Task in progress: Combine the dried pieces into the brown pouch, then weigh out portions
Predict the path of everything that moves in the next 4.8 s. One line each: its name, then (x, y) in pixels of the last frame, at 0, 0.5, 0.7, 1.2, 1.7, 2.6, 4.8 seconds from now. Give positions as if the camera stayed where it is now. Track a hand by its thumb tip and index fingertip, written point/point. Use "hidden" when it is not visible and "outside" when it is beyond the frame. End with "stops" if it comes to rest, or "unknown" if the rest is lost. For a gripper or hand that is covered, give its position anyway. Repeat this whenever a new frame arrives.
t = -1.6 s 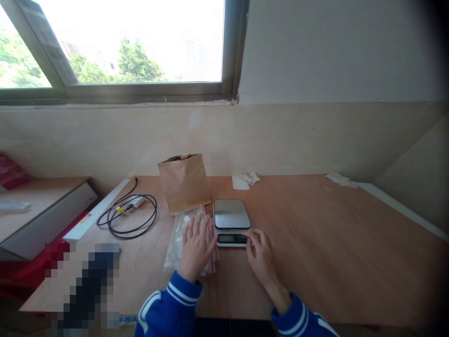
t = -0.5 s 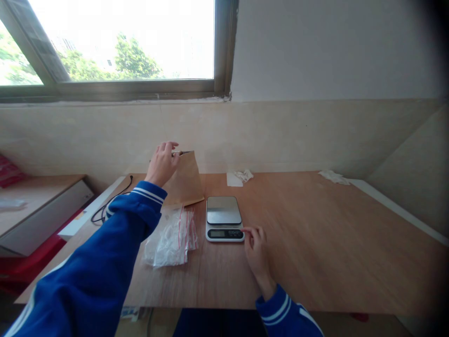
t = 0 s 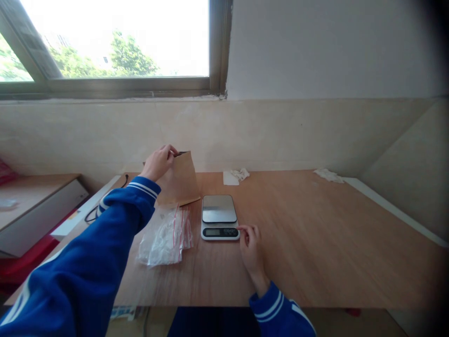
few brown dried slices: hidden hidden hidden hidden hidden (212, 187) (218, 204)
left hand: (173, 155)/(177, 154) (174, 158)/(178, 154) (176, 157)/(175, 156) (179, 157)/(177, 159) (178, 162)/(173, 159) (221, 183)/(214, 186) (178, 173)/(178, 172)

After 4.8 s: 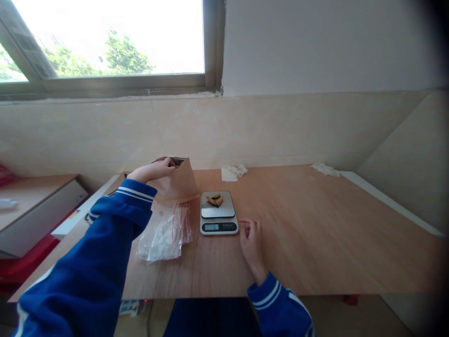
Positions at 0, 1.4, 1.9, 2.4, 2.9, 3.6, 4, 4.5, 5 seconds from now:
brown paper pouch: (177, 183) (165, 195) (165, 195) (165, 195) (165, 195) (165, 195) (165, 195) (165, 195) (172, 193)
handful of pale dried slices: hidden (198, 175) (184, 156) (206, 190) (213, 203) (210, 203) (212, 207) stops
small pale dried pieces: hidden hidden hidden hidden hidden (231, 204) (239, 210) (241, 210) (237, 207)
left hand: (176, 170)/(175, 169) (203, 183)/(203, 168) (188, 166)/(182, 150) (213, 196)/(213, 187) (216, 202)/(219, 200) (216, 205)/(218, 197) (217, 209)/(214, 200) (215, 201)/(221, 201) (167, 186)/(168, 174)
right hand: (244, 227)/(241, 224) (241, 225)/(241, 221) (241, 225)/(240, 221) (241, 224)/(240, 221) (226, 218)/(226, 205) (238, 206)/(238, 205) (245, 212)/(247, 211) (247, 211)/(249, 212) (244, 207)/(247, 209)

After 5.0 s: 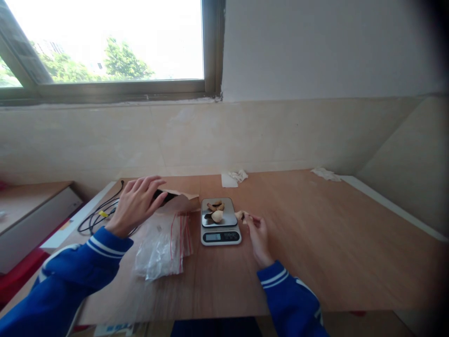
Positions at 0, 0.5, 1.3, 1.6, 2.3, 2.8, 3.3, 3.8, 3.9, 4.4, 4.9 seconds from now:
brown paper pouch: (173, 201) (169, 196) (165, 190) (166, 189) (160, 188) stops
clear zip bag with red seal: (161, 247) (161, 247) (161, 247) (161, 247) (161, 247) (167, 245) (177, 228) (172, 238) (175, 240) (187, 237) (178, 228)
small pale dried pieces: (240, 215) (229, 216) stops
left hand: (167, 195)/(167, 182) (164, 176)/(161, 179) (167, 161)/(162, 165) (168, 160)/(160, 163) (185, 216)/(181, 219) (185, 245)/(187, 233) (189, 230)/(194, 222) (199, 245)/(199, 222) (200, 243)/(199, 220) (182, 224)/(183, 219) (175, 221)/(177, 213)
right hand: (247, 215)/(250, 217) (240, 215)/(240, 213) (247, 215)/(245, 216) (247, 215)/(245, 215) (248, 215)/(245, 216) (248, 216)/(246, 215) (205, 240)/(203, 233) (201, 234)/(197, 236) (200, 234)/(197, 240) (228, 219)/(224, 225) (238, 219)/(238, 213)

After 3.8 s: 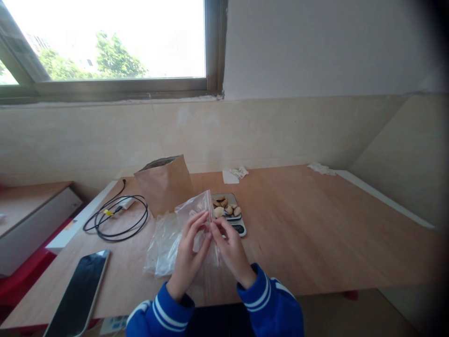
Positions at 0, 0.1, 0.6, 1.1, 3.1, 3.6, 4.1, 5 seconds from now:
clear zip bag with red seal: (198, 225) (199, 227) (210, 224) (196, 218) hidden (189, 221) stops
handful of pale dried slices: (218, 212) (218, 212) (218, 212) (218, 212) hidden (206, 222) (204, 221) (200, 221)
left hand: (210, 237)/(209, 215) (210, 235)/(208, 214) (192, 218)/(194, 213) (183, 216)/(185, 209) unknown
right hand: (212, 226)/(207, 228) (210, 226)/(208, 233) (236, 212)/(231, 218) (243, 213)/(242, 207) (220, 223)/(215, 207) (219, 217)/(216, 212) (215, 205)/(209, 200) (224, 203)/(222, 201)

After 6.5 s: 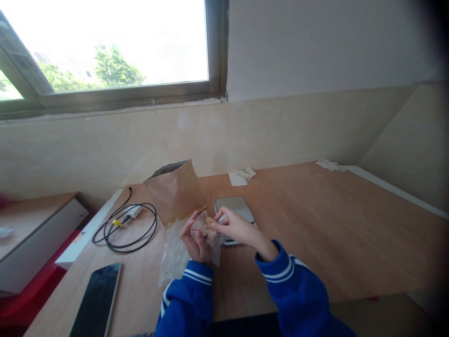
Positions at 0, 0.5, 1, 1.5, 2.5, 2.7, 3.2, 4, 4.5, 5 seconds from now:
clear zip bag with red seal: (208, 235) (213, 238) (210, 236) (227, 236) (245, 249) (243, 249) (242, 243) (246, 251) stops
handful of pale dried slices: hidden hidden hidden hidden (237, 250) (236, 248) (242, 241) (249, 256) (251, 257) (252, 258)
left hand: (199, 233)/(193, 224) (210, 235)/(206, 225) (199, 234)/(193, 225) (215, 241)/(214, 234) (222, 238)/(226, 236) (220, 237)/(223, 235) (226, 234)/(229, 230) (225, 239)/(229, 240) stops
right hand: (212, 226)/(216, 224) (208, 219)/(212, 222) (219, 218)/(215, 214) (230, 232)/(228, 216) (274, 236)/(257, 228) (273, 237)/(257, 232) (280, 233)/(264, 225) (274, 233)/(263, 235) (274, 234)/(266, 234) (277, 235)/(269, 236)

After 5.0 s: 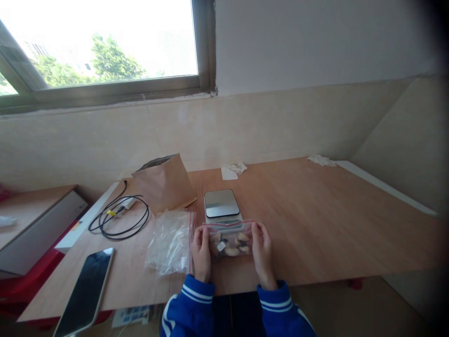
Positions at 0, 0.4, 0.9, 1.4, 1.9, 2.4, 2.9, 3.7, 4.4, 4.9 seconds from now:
left hand: (208, 230)/(211, 230) (207, 231)/(209, 229) (208, 231)/(210, 230) (210, 230)/(210, 232) (212, 231)/(212, 233) (213, 231)/(214, 233) (215, 232)/(216, 233) (219, 235)/(218, 231) (218, 235)/(218, 234) (222, 239)/(222, 233)
right hand: (255, 226)/(250, 226) (255, 225)/(250, 226) (256, 225)/(251, 227) (248, 226)/(241, 225) (247, 227)/(243, 225) (248, 227)/(244, 227) (243, 229)/(240, 227) (242, 230)/(239, 223) (238, 232)/(237, 230) (241, 234)/(237, 231)

